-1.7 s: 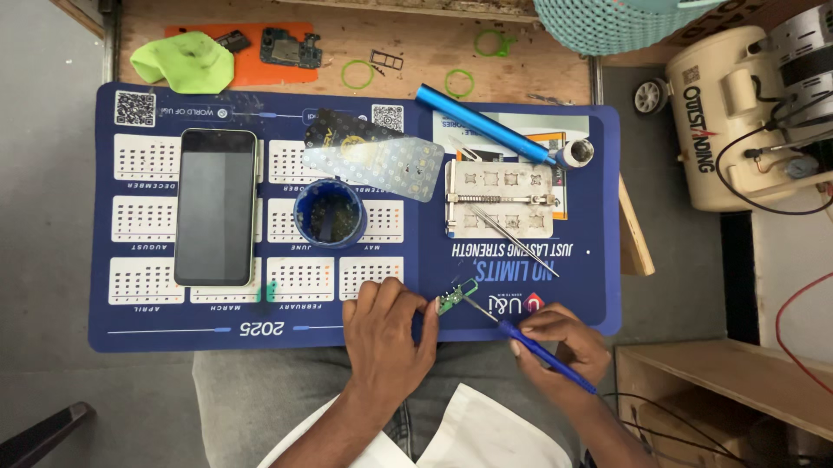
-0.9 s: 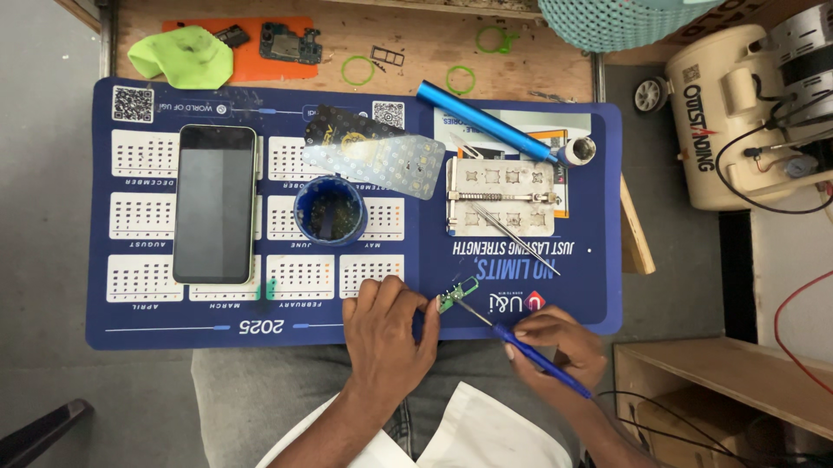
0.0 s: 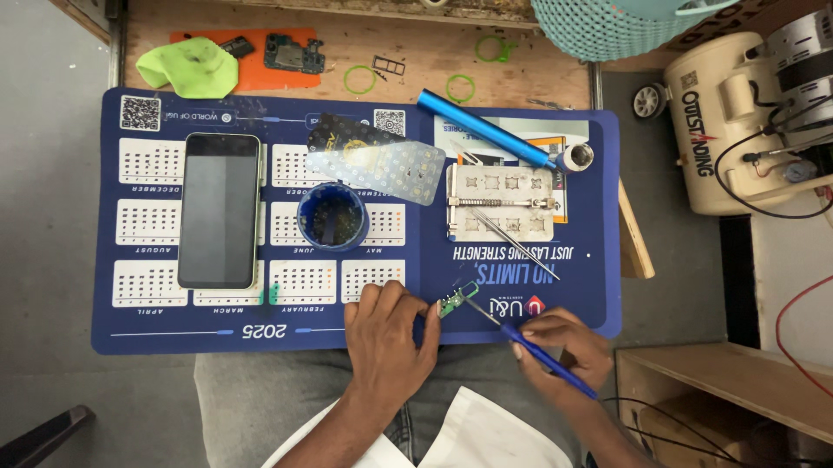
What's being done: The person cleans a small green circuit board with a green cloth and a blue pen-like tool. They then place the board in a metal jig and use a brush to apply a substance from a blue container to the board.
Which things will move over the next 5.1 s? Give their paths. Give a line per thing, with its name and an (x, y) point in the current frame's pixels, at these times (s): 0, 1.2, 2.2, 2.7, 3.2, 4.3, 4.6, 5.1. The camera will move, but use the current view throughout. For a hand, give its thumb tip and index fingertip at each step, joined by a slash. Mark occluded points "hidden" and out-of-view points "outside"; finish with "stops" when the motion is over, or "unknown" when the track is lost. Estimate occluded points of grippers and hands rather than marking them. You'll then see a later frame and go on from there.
blue-handled soldering iron: (535, 350) (561, 331) (555, 335) (553, 335) (561, 341) (529, 342) stops
left hand: (438, 306)/(424, 314) outside outside outside (457, 183)/(450, 148) (442, 311)/(430, 297) stops
right hand: (516, 341)/(529, 339) (543, 326)/(556, 321) (545, 331)/(557, 328) (544, 333)/(556, 328) (546, 337)/(557, 328) (511, 334)/(525, 329) stops

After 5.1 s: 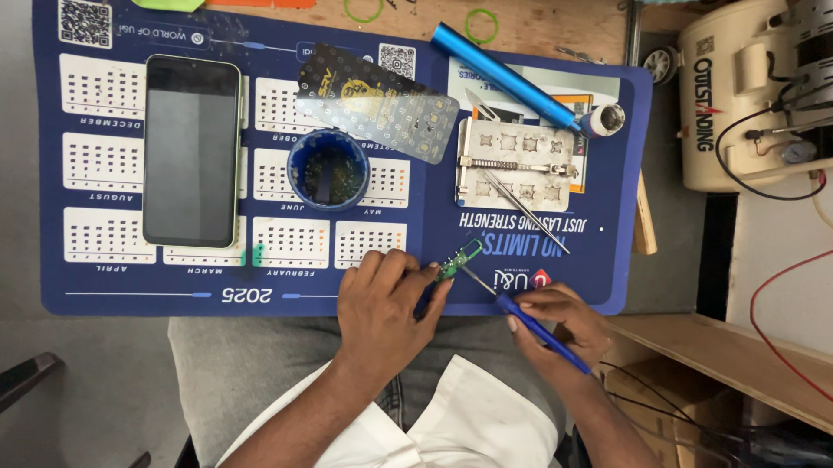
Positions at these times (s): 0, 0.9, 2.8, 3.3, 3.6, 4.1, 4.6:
small green circuit board: (459, 259) (461, 261) hidden hidden (516, 273) (497, 274) (497, 258)
blue-handled soldering iron: (530, 322) (541, 319) outside hidden hidden hidden hidden
right hand: (511, 312)/(527, 307) (522, 309)/(540, 304) outside unknown

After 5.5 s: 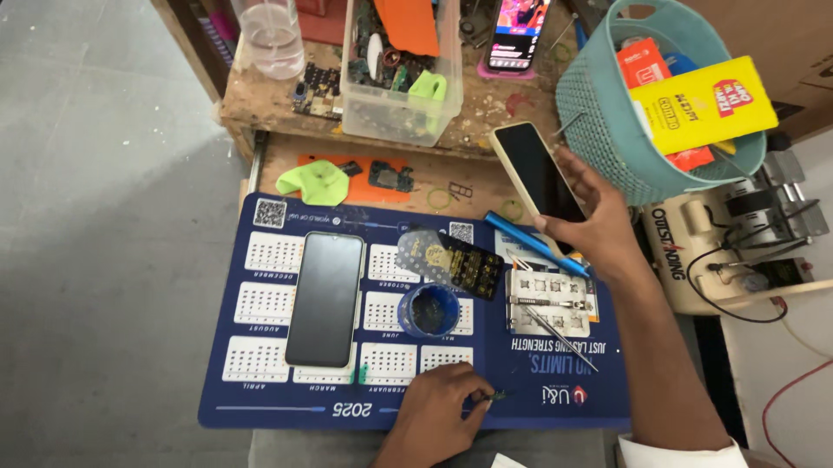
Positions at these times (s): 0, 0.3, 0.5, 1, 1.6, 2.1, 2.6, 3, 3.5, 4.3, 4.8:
black phone in cream case: (539, 182) (460, 227) (430, 241) (420, 245) stops
lit phone on pink stand: (517, 35) (517, 35) (517, 35) (517, 35) (489, 25) (466, 22) (462, 20) (465, 17) (467, 16) (459, 23) (463, 24)
right hand: (537, 227)/(560, 149) (480, 280)/(474, 187) (451, 287)/(433, 202) (505, 85)/(570, 14) (490, 73)/(498, 34) (482, 67)/(486, 14) (474, 60)/outside (472, 62)/outside (476, 60)/outside (480, 53)/(479, 44) (483, 46)/(484, 38)

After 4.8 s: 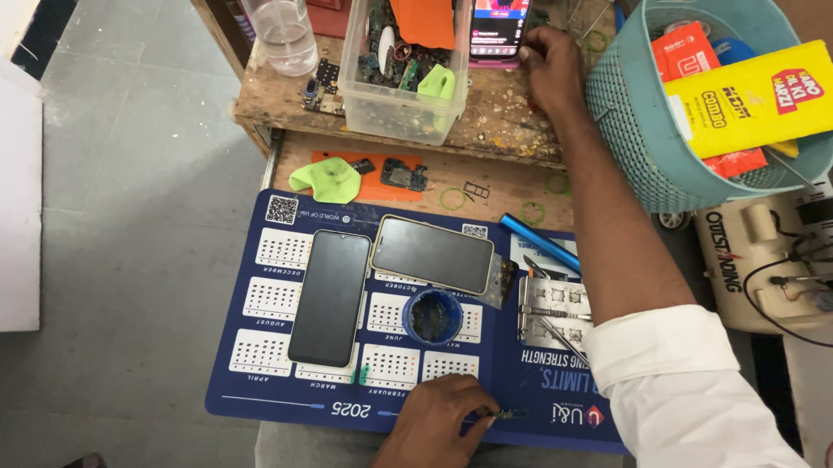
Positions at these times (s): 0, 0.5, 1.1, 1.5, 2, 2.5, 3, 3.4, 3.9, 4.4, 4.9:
small green circuit board: (506, 415) (504, 415) (501, 404) (503, 405) (502, 393) (502, 390) (502, 395) (502, 396) (501, 396) (505, 384) (501, 386)
green cleaning cloth: (327, 178) (327, 178) (327, 178) (327, 178) (327, 178) (327, 178) (327, 178) (327, 178) (327, 178) (327, 178) (322, 145)
left hand: (489, 422)/(490, 412) (489, 424)/(490, 413) (486, 409)/(489, 397) (487, 410)/(492, 398) (481, 398)/(485, 385) (475, 395)/(484, 377) (486, 412)/(490, 381) (485, 408)/(491, 383) (486, 410)/(492, 383) (403, 395)/(408, 380) (327, 158)/(312, 155)
right hand: (521, 51)/(523, 43) (515, 59)/(516, 41) (537, 46)/outside (523, 75)/(561, 15) (546, 355)/(550, 350) (515, 397)/(524, 369) (516, 400)/(522, 380) (515, 400)/(520, 382) (516, 399)/(519, 381) (520, 392)/(522, 366) (523, 389)/(522, 367)

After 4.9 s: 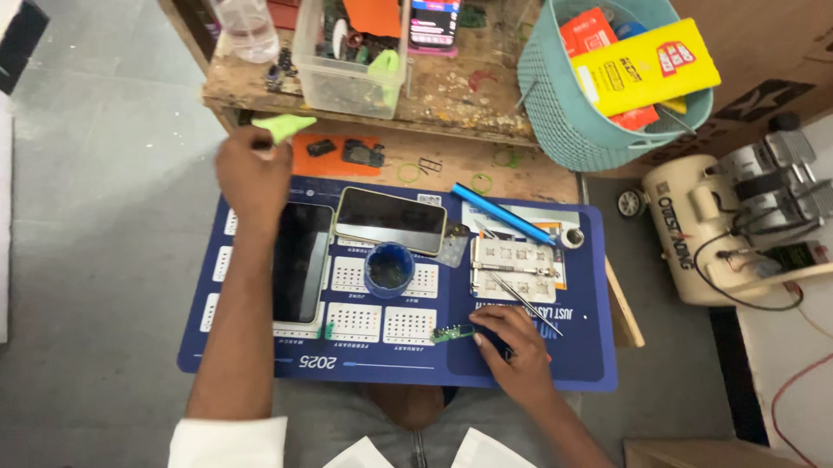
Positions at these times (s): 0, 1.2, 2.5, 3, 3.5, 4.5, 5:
green cleaning cloth: (282, 126) (445, 409) (488, 368) (476, 376) (471, 386) stops
clear spray bottle: (247, 29) (247, 29) (392, 366) (440, 396) (429, 402) (427, 403) (202, 66)
left hand: (289, 139)/(275, 136) (470, 385)/(471, 360) (433, 393)/(428, 320) (466, 419)/(467, 354) (453, 420)/(445, 361) (446, 422)/(443, 371) (189, 28)/outside
right hand: (476, 337)/(473, 317) (464, 403)/(472, 387) (491, 359)/(487, 351) (481, 371)/(469, 353) (474, 379)/(458, 361) stops

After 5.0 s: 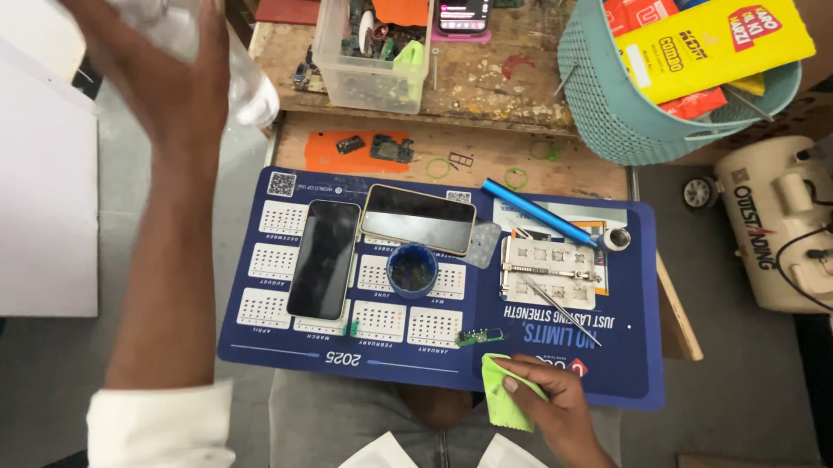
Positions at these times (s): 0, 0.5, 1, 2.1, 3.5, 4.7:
green cleaning cloth: (509, 393) (524, 372) (516, 338) (521, 336) (513, 351) (525, 337)
clear spray bottle: (232, 72) (262, 52) (271, 85) stops
left hand: (218, 35)/outside (259, 21)/outside (392, 325)/(386, 303) (466, 392)/(463, 347) (460, 385)/(459, 347) (473, 338)/(475, 330)
right hand: (507, 383)/(494, 365) (527, 363)/(519, 345) (521, 362)/(506, 334) (520, 362)/(502, 331) (513, 364)/(500, 338) (528, 349)/(517, 333)

